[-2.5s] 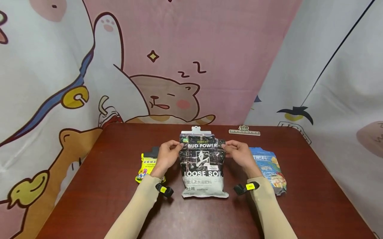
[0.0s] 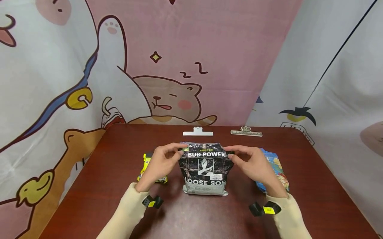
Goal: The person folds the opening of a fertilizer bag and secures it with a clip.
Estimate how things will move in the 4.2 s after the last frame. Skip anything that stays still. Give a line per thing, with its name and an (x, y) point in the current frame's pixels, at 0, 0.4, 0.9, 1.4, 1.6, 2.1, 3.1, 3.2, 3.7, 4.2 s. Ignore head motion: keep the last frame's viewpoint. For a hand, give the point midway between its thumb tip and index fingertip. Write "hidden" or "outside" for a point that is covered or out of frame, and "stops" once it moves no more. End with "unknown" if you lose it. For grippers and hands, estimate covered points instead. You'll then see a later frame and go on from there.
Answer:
left hand: (190, 150) (192, 157) (193, 160) (193, 160) (193, 159) (193, 158) (207, 159) (207, 159) (203, 160) (202, 160)
right hand: (230, 154) (225, 158) (226, 161) (225, 161) (225, 160) (219, 160) (209, 160) (209, 160) stops

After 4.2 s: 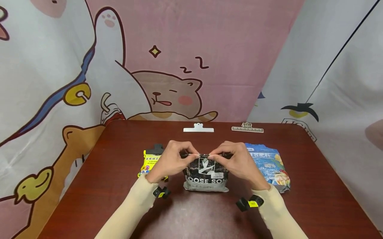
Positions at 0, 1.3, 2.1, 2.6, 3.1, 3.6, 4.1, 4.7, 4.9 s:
left hand: (203, 157) (193, 158) (191, 157) (188, 157) (203, 156) (206, 156) (203, 156) stops
right hand: (213, 157) (223, 155) (227, 155) (231, 155) (229, 155) (213, 155) (205, 156) (210, 156) (213, 157)

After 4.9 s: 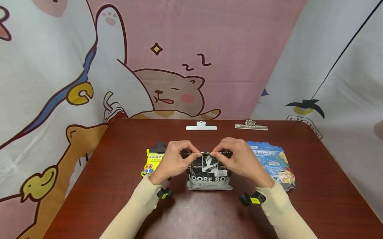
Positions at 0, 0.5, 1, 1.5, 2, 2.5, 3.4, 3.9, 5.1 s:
left hand: (205, 155) (204, 156) (203, 156) (202, 156) (200, 157) (198, 156) (191, 155) (192, 153) (195, 133)
right hand: (216, 155) (217, 156) (218, 156) (223, 155) (224, 154) (231, 155) stops

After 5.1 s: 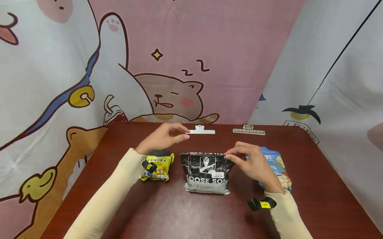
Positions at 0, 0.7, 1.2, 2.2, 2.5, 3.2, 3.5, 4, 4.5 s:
white wide clip: (200, 131) (200, 131) (200, 131) (202, 131) (202, 131) (202, 124) (202, 123) (197, 121) (192, 122)
left hand: (193, 136) (199, 125) (202, 126) (204, 129) (204, 130) (206, 123) (204, 121) (198, 120) (193, 121)

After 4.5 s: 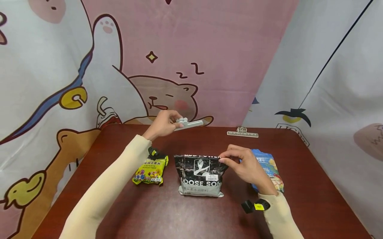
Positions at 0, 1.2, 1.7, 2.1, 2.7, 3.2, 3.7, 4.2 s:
white wide clip: (186, 124) (189, 134) (196, 143) (200, 152) (202, 154) (205, 155) (209, 155) (210, 157)
left hand: (187, 123) (187, 133) (193, 142) (199, 149) (201, 152) (204, 153) (208, 153) (211, 154)
right hand: (223, 160) (224, 160) (225, 160) (225, 160) (226, 160) (227, 160) (231, 161) (233, 162)

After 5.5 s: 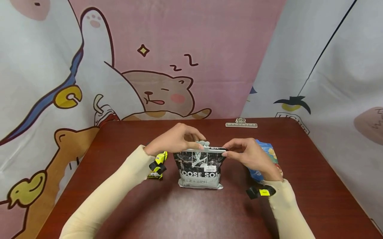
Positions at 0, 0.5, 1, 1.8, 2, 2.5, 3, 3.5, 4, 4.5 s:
white wide clip: (205, 148) (202, 147) (201, 145) (200, 139) (199, 138) (198, 141) stops
left hand: (208, 146) (196, 145) (189, 147) (189, 140) (189, 139) (190, 142) (190, 143) (190, 138) (202, 133) (234, 138)
right hand: (227, 152) (227, 152) (226, 150) (222, 141) (221, 141) (219, 142) (218, 142) (224, 134) (249, 132) (268, 140)

